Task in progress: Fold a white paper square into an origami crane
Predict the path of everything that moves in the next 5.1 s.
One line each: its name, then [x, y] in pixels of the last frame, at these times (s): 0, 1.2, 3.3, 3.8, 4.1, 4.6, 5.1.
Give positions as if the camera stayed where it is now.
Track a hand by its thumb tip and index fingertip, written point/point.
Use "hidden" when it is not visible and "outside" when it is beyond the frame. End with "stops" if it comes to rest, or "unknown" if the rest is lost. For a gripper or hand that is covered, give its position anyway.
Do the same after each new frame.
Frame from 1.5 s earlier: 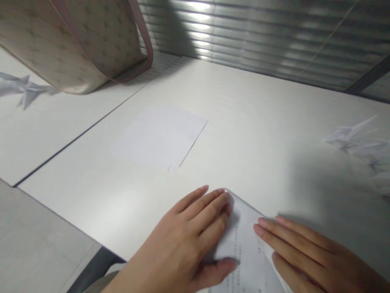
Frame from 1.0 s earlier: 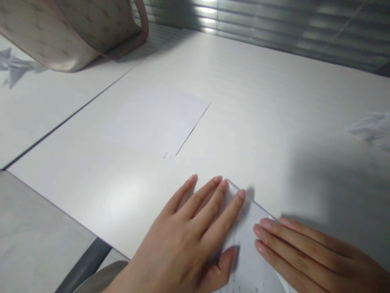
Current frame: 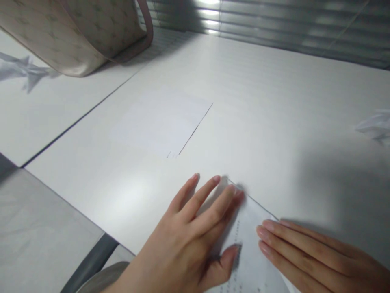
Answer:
white origami paper with printed text: [251, 248] [251, 248] [250, 243] [250, 240] [250, 242] [266, 271] [266, 272]
left hand: [236, 245]/[243, 199] [240, 251]/[247, 200] [251, 263]/[257, 206] [247, 257]/[258, 202] [243, 239]/[246, 182] [267, 252]/[263, 189] [260, 258]/[271, 199]

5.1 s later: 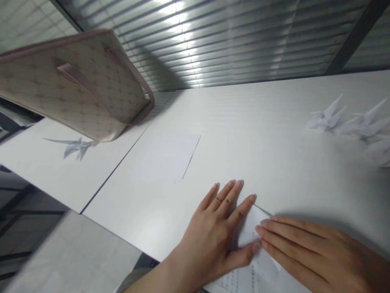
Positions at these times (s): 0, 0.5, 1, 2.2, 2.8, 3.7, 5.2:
white origami paper with printed text: [257, 254] [258, 253] [267, 249] [256, 207] [253, 199] [262, 201] [265, 201]
left hand: [257, 248]/[255, 198] [266, 264]/[262, 204] [234, 225]/[247, 199] [241, 236]/[232, 223] [230, 216]/[235, 210] [279, 273]/[275, 229] [282, 270]/[276, 223]
right hand: [297, 268]/[262, 253] [303, 271]/[267, 257] [294, 242]/[265, 233] [273, 244]/[278, 244] [266, 192]/[264, 196] [276, 199]/[267, 201] [275, 193]/[261, 197]

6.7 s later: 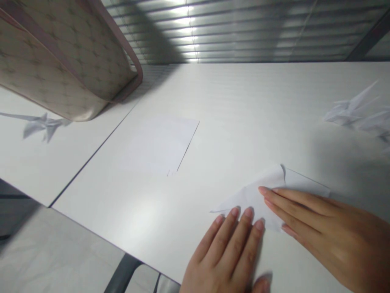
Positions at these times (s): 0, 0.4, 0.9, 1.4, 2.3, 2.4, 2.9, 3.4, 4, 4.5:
white origami paper with printed text: [275, 199] [276, 199] [277, 199] [277, 198] [276, 199] [276, 199] [276, 201] [275, 199] [274, 200] [267, 189]
left hand: [267, 276]/[261, 227] [266, 274]/[262, 229] outside/[250, 225] [254, 256]/[250, 223] outside/[247, 226] outside/[247, 225] [259, 291]/[238, 223] [180, 239]/[182, 209] [223, 251]/[220, 210] [238, 251]/[263, 196]
right hand: [297, 225]/[267, 208] [299, 229]/[266, 210] [296, 234]/[267, 216] [299, 236]/[267, 216] [300, 236]/[271, 222] [300, 239]/[271, 224] [300, 235]/[273, 224] [301, 236]/[277, 221] [302, 231]/[265, 209] [283, 219]/[262, 211]

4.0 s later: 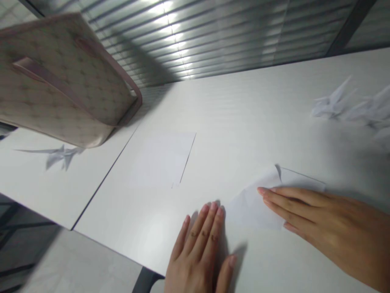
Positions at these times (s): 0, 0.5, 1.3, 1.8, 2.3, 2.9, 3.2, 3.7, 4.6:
white origami paper with printed text: [272, 199] [262, 190] [263, 183] [266, 165] [264, 162] [264, 169] [263, 168] stops
left hand: [232, 253]/[224, 214] [243, 251]/[259, 196] [250, 222]/[236, 195] [265, 208]/[275, 198] [250, 175]/[236, 190] [241, 185]/[233, 192] [242, 182]/[235, 190] [243, 183]/[234, 192] [264, 202]/[278, 194]
right hand: [299, 226]/[264, 208] [280, 216]/[259, 211] [304, 189]/[292, 189] [306, 183]/[299, 186] [300, 174]/[299, 180] [304, 187]/[311, 193] [306, 185]/[313, 193] [308, 184]/[315, 193] [308, 184]/[310, 192]

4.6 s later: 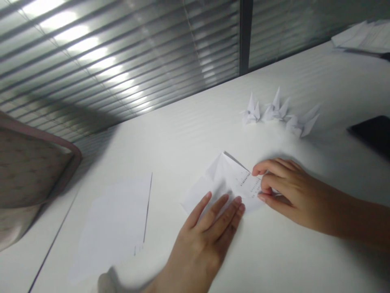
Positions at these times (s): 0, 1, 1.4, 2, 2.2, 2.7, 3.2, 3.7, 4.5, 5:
left hand: [232, 233]/[246, 214] [223, 231]/[248, 215] [224, 230]/[249, 213] [226, 234]/[247, 212] [226, 232]/[247, 212] [226, 233]/[247, 210] [233, 235]/[247, 212] [233, 233]/[248, 210] [220, 232]/[243, 211] [225, 234]/[239, 209]
right hand: [265, 191]/[268, 199] [273, 185]/[279, 194] [285, 172]/[278, 181] [276, 188]/[285, 196] [276, 189]/[286, 197] [279, 191]/[266, 183] [267, 236]/[249, 224] [288, 232]/[265, 219] [265, 224]/[242, 211] [267, 229]/[240, 214]

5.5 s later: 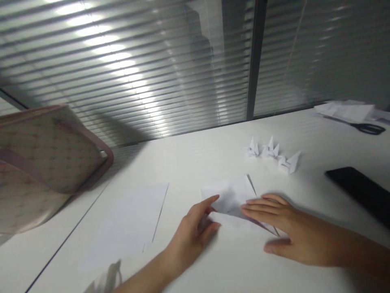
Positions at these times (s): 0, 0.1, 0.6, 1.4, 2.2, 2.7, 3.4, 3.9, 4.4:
white origami paper with printed text: [238, 205] [237, 204] [230, 209] [248, 207] [245, 204] [245, 204] [247, 206] stops
left hand: [216, 221]/[216, 197] [212, 218]/[214, 201] [193, 206]/[202, 214] [237, 245]/[237, 237] [227, 221]/[225, 228] [227, 218]/[222, 226] [260, 271]/[260, 238] [259, 273]/[262, 243] [258, 271]/[263, 244]
right hand: [271, 241]/[244, 215] [268, 238]/[244, 217] [257, 240]/[240, 233] [263, 228]/[256, 234] [255, 208]/[258, 212] stops

